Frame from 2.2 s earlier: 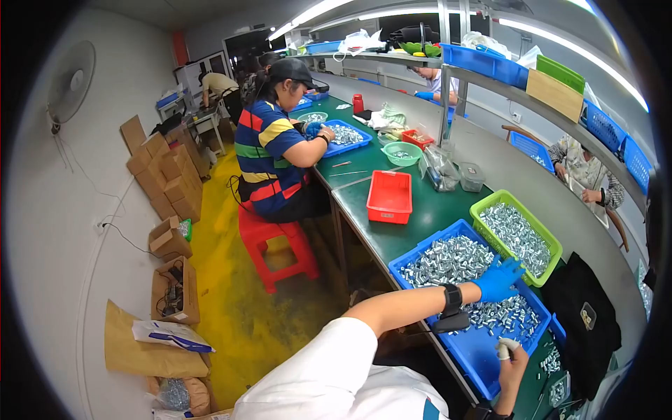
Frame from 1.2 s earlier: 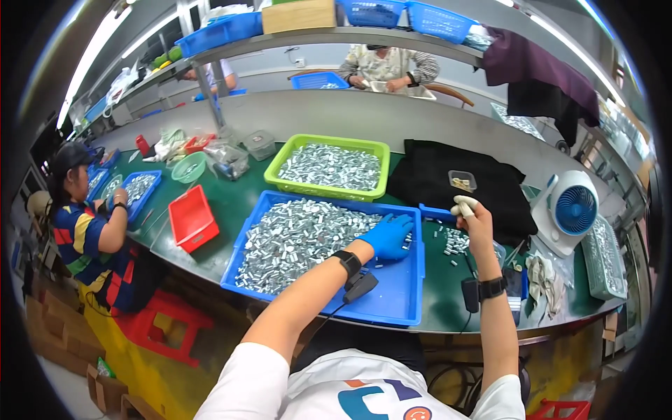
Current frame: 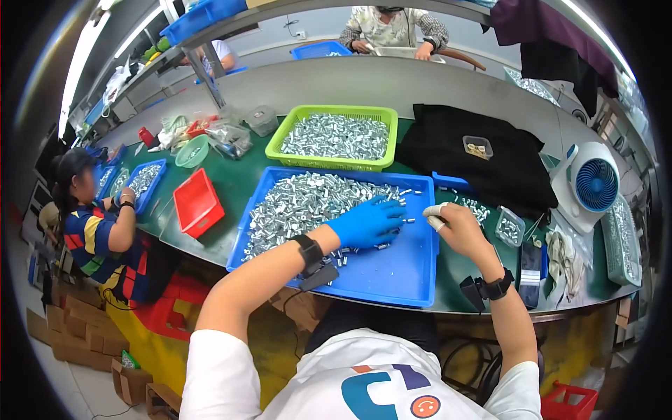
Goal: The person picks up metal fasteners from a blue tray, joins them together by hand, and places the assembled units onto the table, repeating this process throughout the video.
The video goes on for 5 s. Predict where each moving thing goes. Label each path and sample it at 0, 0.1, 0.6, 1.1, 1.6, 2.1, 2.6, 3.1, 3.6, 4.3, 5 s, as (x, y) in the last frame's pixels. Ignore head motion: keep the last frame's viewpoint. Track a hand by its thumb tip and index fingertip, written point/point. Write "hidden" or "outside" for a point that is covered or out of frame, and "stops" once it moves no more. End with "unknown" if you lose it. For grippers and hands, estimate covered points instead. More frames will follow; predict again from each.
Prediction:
handful of silver metal fasteners: hidden hidden hidden (382, 274) (381, 272) (382, 269) (383, 265) (382, 266) (360, 278) (365, 261) (366, 268)
left hand: (392, 237)/(402, 225) (389, 225)/(393, 214) (375, 244)/(378, 237) (380, 281)/(382, 270) (376, 267)/(379, 265) (386, 265)/(386, 258) (376, 268)/(381, 263) (383, 273)/(383, 259) (366, 255)/(376, 262) (385, 256)/(387, 249) (379, 249)/(385, 255)
right hand: (432, 222)/(428, 215) (429, 228)/(426, 221) (414, 233)/(415, 228) (388, 278)/(389, 268) (382, 286)/(384, 274) (398, 252)/(398, 248) (393, 268)/(391, 257) (390, 270)/(392, 259) (392, 251)/(392, 242) stops

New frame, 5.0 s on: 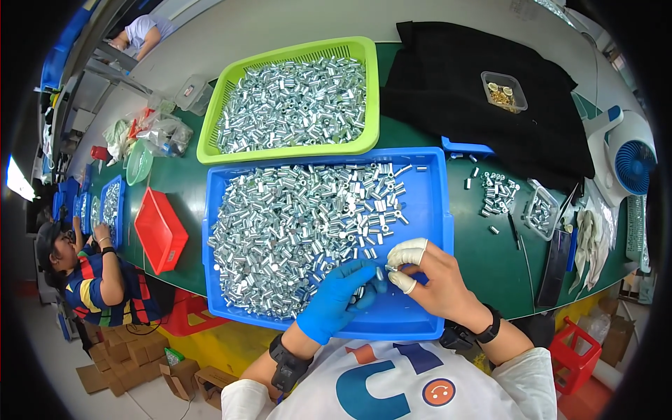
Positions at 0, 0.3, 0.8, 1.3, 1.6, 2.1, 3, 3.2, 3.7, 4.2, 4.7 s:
handful of silver metal fasteners: (357, 294) (365, 302) hidden hidden hidden (344, 303) hidden hidden (352, 289) (346, 292) hidden
left hand: (371, 266)/(380, 270) (375, 271)/(382, 280) (375, 270)/(381, 280) (366, 262)/(366, 252) (369, 263)/(372, 252) (368, 304)/(368, 286) (372, 254)/(374, 240) (364, 275)/(369, 265) (372, 290)/(374, 278) (355, 268)/(367, 269) (369, 241)/(381, 231)

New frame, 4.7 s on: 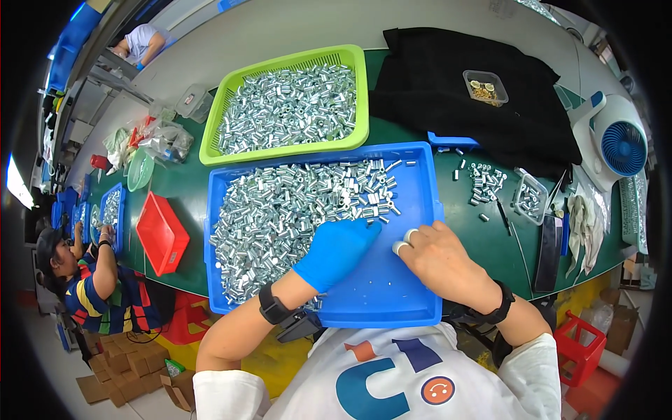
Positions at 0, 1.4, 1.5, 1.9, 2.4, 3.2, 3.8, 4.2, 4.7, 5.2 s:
handful of silver metal fasteners: hidden (333, 285) (331, 283) (335, 263) (336, 275) (339, 295) (346, 288) (346, 291) (347, 294) (349, 299)
left hand: (365, 235)/(375, 225) (337, 260)/(348, 271) (332, 253)/(345, 270) (350, 255)/(355, 257) (357, 263)/(349, 258) (361, 292)/(363, 279) (357, 278)/(358, 264) (354, 255)/(363, 243) (368, 297)/(373, 286) (357, 297)/(361, 275)
right hand: (413, 255)/(404, 247) (391, 239)/(380, 219) (403, 218)/(396, 201) (395, 249)/(377, 235) (390, 262)/(384, 252) (371, 292)/(373, 280) (365, 275)/(361, 257) (390, 245)/(386, 235) (379, 301)/(385, 286) (368, 299)/(371, 280)

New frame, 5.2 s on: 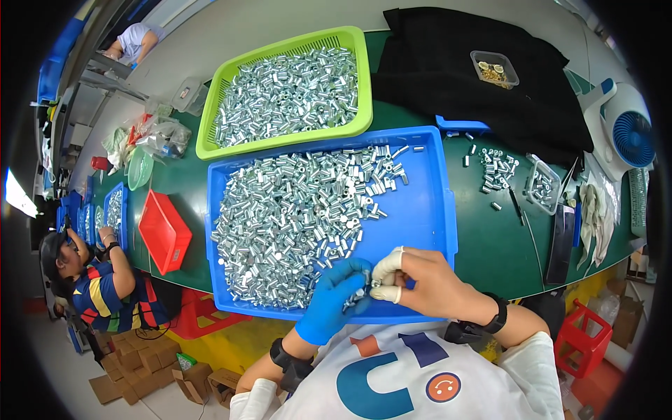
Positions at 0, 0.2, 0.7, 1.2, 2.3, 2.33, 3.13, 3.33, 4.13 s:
handful of silver metal fasteners: (356, 295) (348, 279) hidden hidden hidden hidden hidden hidden hidden
handful of silver metal fasteners: hidden hidden hidden hidden (395, 253) (393, 257) (358, 287) hidden hidden
left hand: (364, 293)/(368, 269) (362, 273)/(365, 258) (295, 93)/(284, 80) (368, 254)/(370, 239) (387, 253)/(386, 247) (386, 260)/(387, 253) (365, 259)/(373, 262) (367, 250)/(366, 242) (389, 272)/(383, 263)
right hand: (375, 295)/(379, 276) (373, 278)/(366, 253) (381, 219)/(369, 199) (411, 236)/(405, 227) (409, 257)/(407, 241) (407, 262)/(405, 247) (389, 278)/(386, 260) (394, 240)/(394, 224) (400, 244)/(394, 233)

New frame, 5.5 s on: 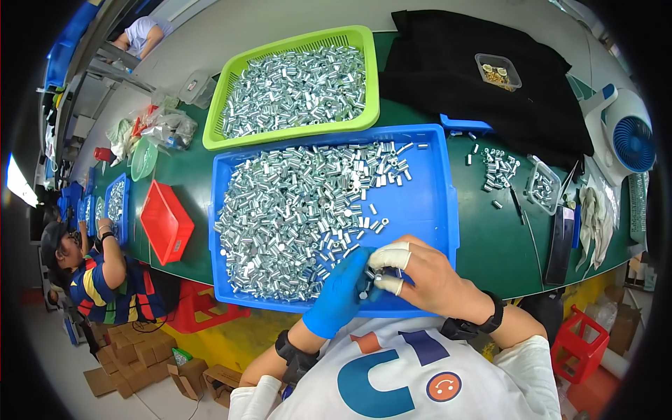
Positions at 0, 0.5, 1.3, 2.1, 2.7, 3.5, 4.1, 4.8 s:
handful of silver metal fasteners: (368, 283) (362, 288) (354, 295) (351, 265) (348, 242) (350, 280) (342, 279) (339, 254)
left hand: (366, 253)/(381, 261) (368, 232)/(364, 220) (375, 294)/(377, 275) (354, 217)/(357, 207) (366, 242)/(368, 230) (371, 287)/(371, 271) (344, 258)/(354, 264) (354, 249)/(359, 244)
right hand: (383, 276)/(380, 261) (400, 265)/(398, 252) (386, 289)/(382, 279) (391, 232)/(384, 224) (405, 237)/(403, 230) (385, 283)/(379, 268) (364, 252)/(348, 233) (405, 236)/(402, 220)

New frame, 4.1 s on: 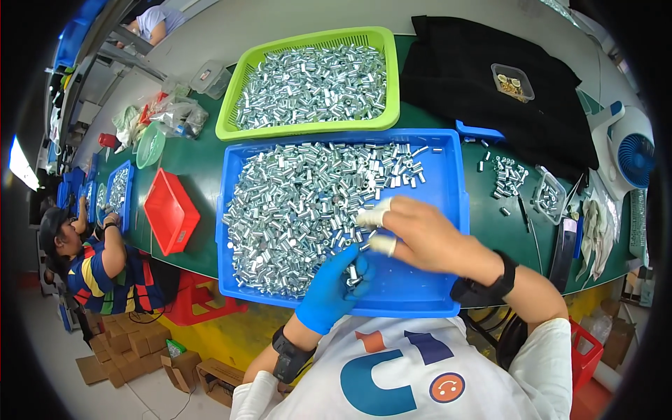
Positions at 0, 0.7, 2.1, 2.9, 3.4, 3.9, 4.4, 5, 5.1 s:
handful of silver metal fasteners: (353, 276) (350, 252) (359, 283) (361, 291) (326, 177) hidden hidden hidden hidden
small bunch of silver metal fasteners: hidden hidden hidden hidden hidden hidden (397, 242) (391, 265) (390, 267)
left hand: (356, 256)/(366, 262) (365, 247)/(370, 242) (380, 275)/(381, 259) (376, 276)/(376, 262) (327, 143)/(338, 154) (375, 174)/(370, 163) (390, 240)/(397, 235) (386, 267)/(388, 254) (386, 271)/(388, 257)
right hand: (377, 251)/(362, 230) (415, 237)/(413, 221) (392, 277)/(391, 263) (390, 280)/(390, 265) (401, 220)/(399, 203) (412, 223)/(410, 213) (409, 247)/(401, 238) (401, 270)/(396, 252) (400, 272)/(394, 255)

